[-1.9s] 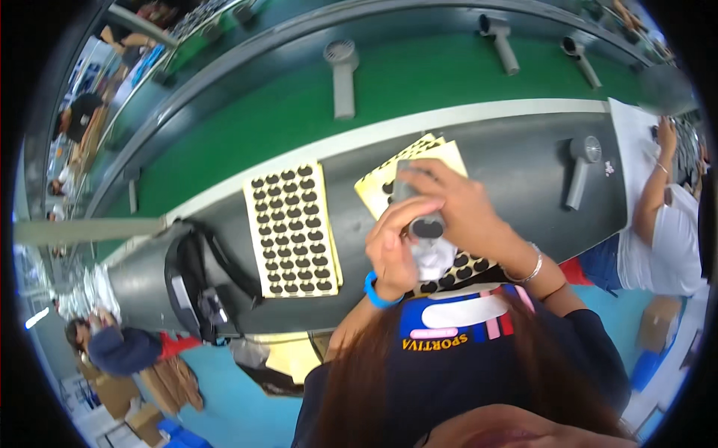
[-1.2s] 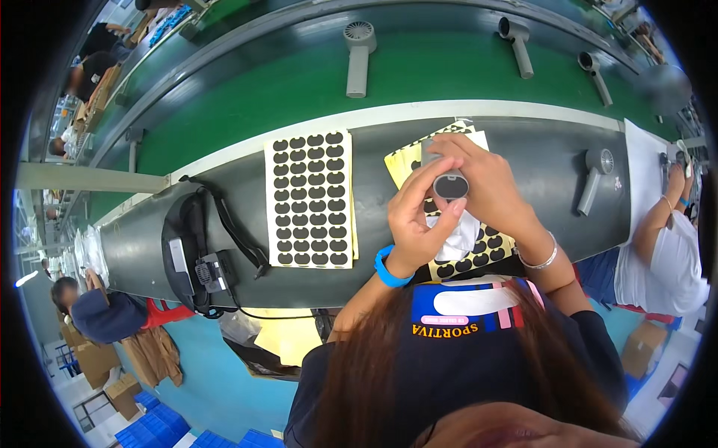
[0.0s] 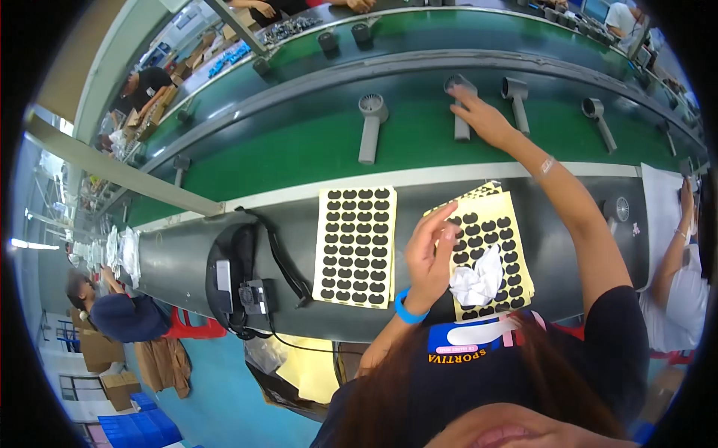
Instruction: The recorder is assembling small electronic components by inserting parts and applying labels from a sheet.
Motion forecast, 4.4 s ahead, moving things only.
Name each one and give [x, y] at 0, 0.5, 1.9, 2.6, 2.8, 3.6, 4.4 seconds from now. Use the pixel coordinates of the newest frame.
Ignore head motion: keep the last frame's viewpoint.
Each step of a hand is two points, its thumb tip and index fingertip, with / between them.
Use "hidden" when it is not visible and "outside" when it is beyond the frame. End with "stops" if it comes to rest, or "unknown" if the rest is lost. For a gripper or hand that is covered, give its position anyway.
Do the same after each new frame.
gray handheld fan: [461, 103] [308, 136] stops
gray handheld fan: [371, 124] [357, 125] [466, 235] [481, 237] [481, 236] [483, 234] [487, 234]
black oval sticker: hidden hidden [475, 222] [484, 260] [483, 259] stops
left hand: [447, 232]/[447, 207] [363, 162]/[352, 142] [470, 248]/[452, 224] [476, 277]/[474, 241] [477, 275]/[476, 241] [476, 274]/[474, 243] [476, 272]/[473, 246]
right hand: [468, 116]/[453, 106] [509, 213]/[499, 206] [481, 219]/[483, 213] [499, 258]/[512, 227] [499, 257]/[512, 227] [497, 257]/[510, 230] [493, 260]/[507, 232]

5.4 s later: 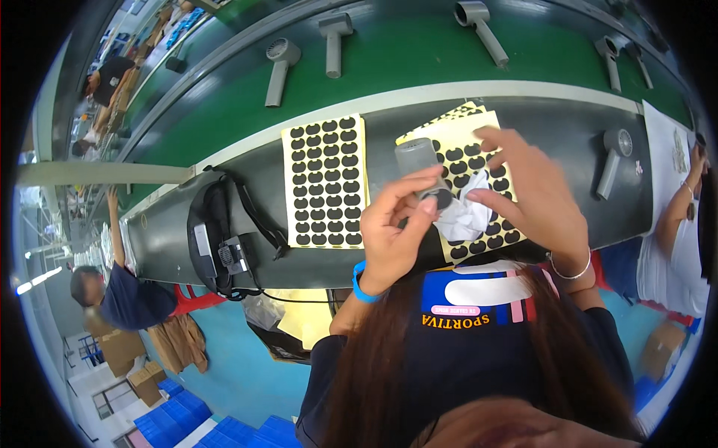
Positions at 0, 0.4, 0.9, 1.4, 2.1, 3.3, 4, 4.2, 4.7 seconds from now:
gray handheld fan: [423, 171] [394, 124] [405, 22] [222, 93] stops
gray handheld fan: [334, 43] [334, 43] [307, 49] [374, 121] [420, 135] [435, 131] [452, 145] stops
black oval sticker: [439, 199] [406, 174] hidden hidden hidden hidden hidden hidden hidden
black oval sticker: hidden hidden hidden [449, 139] [469, 132] [489, 159] [474, 176] stops
left hand: [430, 201]/[430, 182] [421, 173]/[398, 148] [319, 80]/[315, 65] [365, 124]/[342, 97] [425, 162]/[410, 130] [448, 178]/[426, 136] [463, 195]/[458, 158] stops
right hand: [475, 198]/[473, 144] [405, 151]/[376, 131] [430, 64]/[404, 48] [446, 145]/[446, 137] [475, 139]/[477, 127] [503, 157]/[518, 125] [492, 177]/[503, 145] stops

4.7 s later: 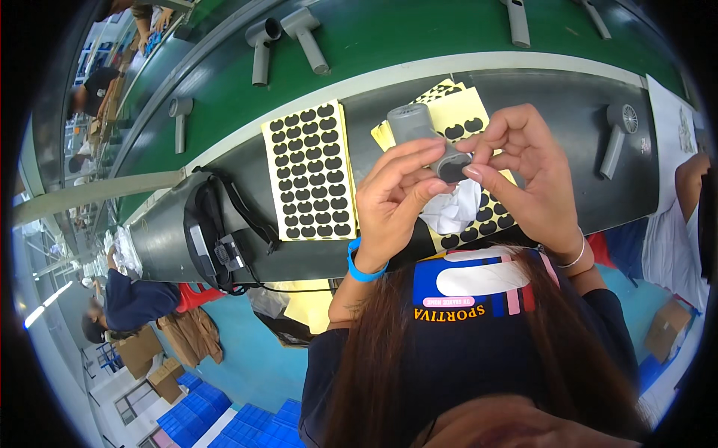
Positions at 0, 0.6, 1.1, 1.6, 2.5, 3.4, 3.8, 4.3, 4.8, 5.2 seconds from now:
gray handheld fan: [425, 137] [424, 136] [423, 136] [422, 132] [422, 137] outside [285, 21] stops
gray handheld fan: [305, 38] [305, 38] [305, 38] [305, 38] [305, 38] [305, 38] [305, 38] [190, 106] [315, 124] [410, 108]
black oval sticker: hidden hidden hidden hidden hidden hidden hidden hidden [425, 144] [482, 134]
right hand: [472, 171]/[485, 135] [470, 170]/[483, 136] [472, 171]/[484, 137] [470, 172]/[484, 135] [480, 167]/[490, 131] [370, 18]/[351, 9] [423, 82]/[417, 76] [425, 150]/[426, 141] [431, 146]/[432, 141] [506, 135]/[515, 105]

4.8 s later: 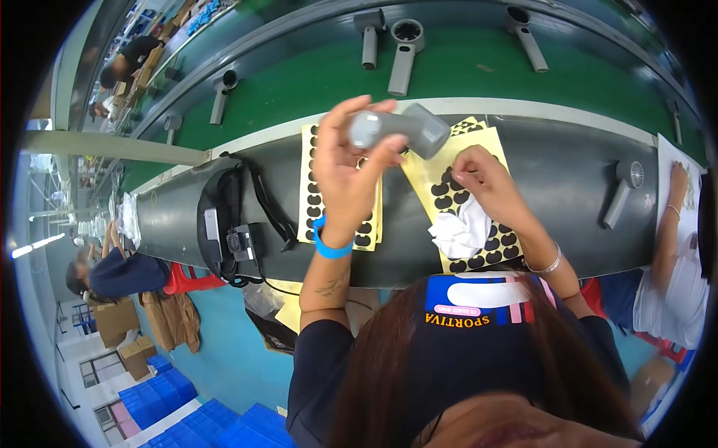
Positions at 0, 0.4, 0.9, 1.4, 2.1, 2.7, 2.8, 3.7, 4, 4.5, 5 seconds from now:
gray handheld fan: [398, 129] [452, 140] [463, 159] [476, 160] [484, 157] [498, 153] [499, 153] [506, 151] [496, 152] [470, 158] [453, 149]
black oval sticker: [453, 174] [511, 170] [488, 179] [494, 191] [497, 192] [497, 196] [497, 195] [506, 196] [493, 193] [462, 192] [454, 176]
left hand: [395, 141]/[367, 98] [462, 163]/[449, 123] [463, 191]/[462, 157] [482, 208]/[485, 171] [486, 207]/[489, 173] [491, 208]/[493, 179] [491, 208]/[493, 179] [499, 207]/[503, 179] [486, 201]/[489, 175] [474, 193]/[465, 170] [445, 150]/[451, 148]
right hand: [458, 176]/[461, 172] [529, 174]/[541, 149] [505, 180]/[520, 151] [506, 192]/[522, 157] [510, 193]/[524, 159] [512, 196]/[526, 163] [512, 196]/[526, 163] [523, 194]/[541, 157] [520, 176]/[530, 143] [480, 194]/[466, 163] [473, 171]/[449, 149]

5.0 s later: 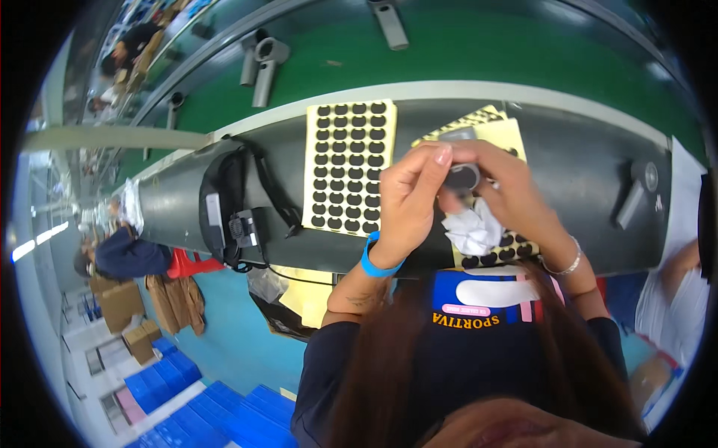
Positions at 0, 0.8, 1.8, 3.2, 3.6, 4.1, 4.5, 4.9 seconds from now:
gray handheld fan: [461, 160] [375, 31] stops
gray handheld fan: [267, 69] [242, 78] [516, 146] [567, 166] [572, 169] [608, 171] [581, 169] [532, 155]
black oval sticker: hidden hidden [521, 160] [517, 197] stops
left hand: [452, 156]/[460, 152] [231, 74]/[214, 72] [484, 173]/[477, 133] [506, 215]/[507, 177] stops
right hand: [482, 175]/[458, 150] [506, 113]/[500, 100] [530, 170]/[535, 159] [534, 198]/[550, 167] [532, 198]/[549, 170] [534, 198]/[548, 168] [536, 198]/[551, 154] [521, 194]/[485, 150]

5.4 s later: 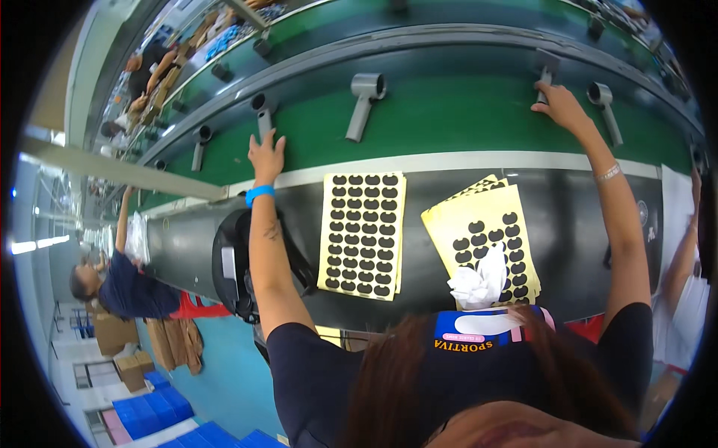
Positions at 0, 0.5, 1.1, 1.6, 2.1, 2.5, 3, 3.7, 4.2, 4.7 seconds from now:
gray handheld fan: [545, 74] [547, 105] stops
gray handheld fan: [263, 116] [256, 138] [474, 224] [461, 220] [471, 219] [479, 224] [479, 224] [482, 227] [475, 227] [365, 94]
black oval sticker: hidden hidden [506, 213] [538, 219] [513, 255] [510, 250] [510, 253] [510, 256] [499, 253] hidden
left hand: [284, 139]/[274, 129] [240, 123]/[223, 112] [494, 239]/[488, 211] [481, 245]/[473, 196] [488, 260]/[489, 226] [499, 268]/[499, 233] [500, 266]/[500, 236] [502, 269]/[503, 241] [493, 267]/[493, 242] [380, 134]/[375, 121]
right hand: [534, 108]/[536, 86] [521, 196]/[520, 187] [516, 211]/[518, 209] [550, 217]/[558, 202] [529, 254]/[547, 218] [526, 251]/[543, 221] [526, 252]/[545, 222] [528, 258]/[543, 224] [530, 244]/[550, 208] [512, 220]/[515, 210]

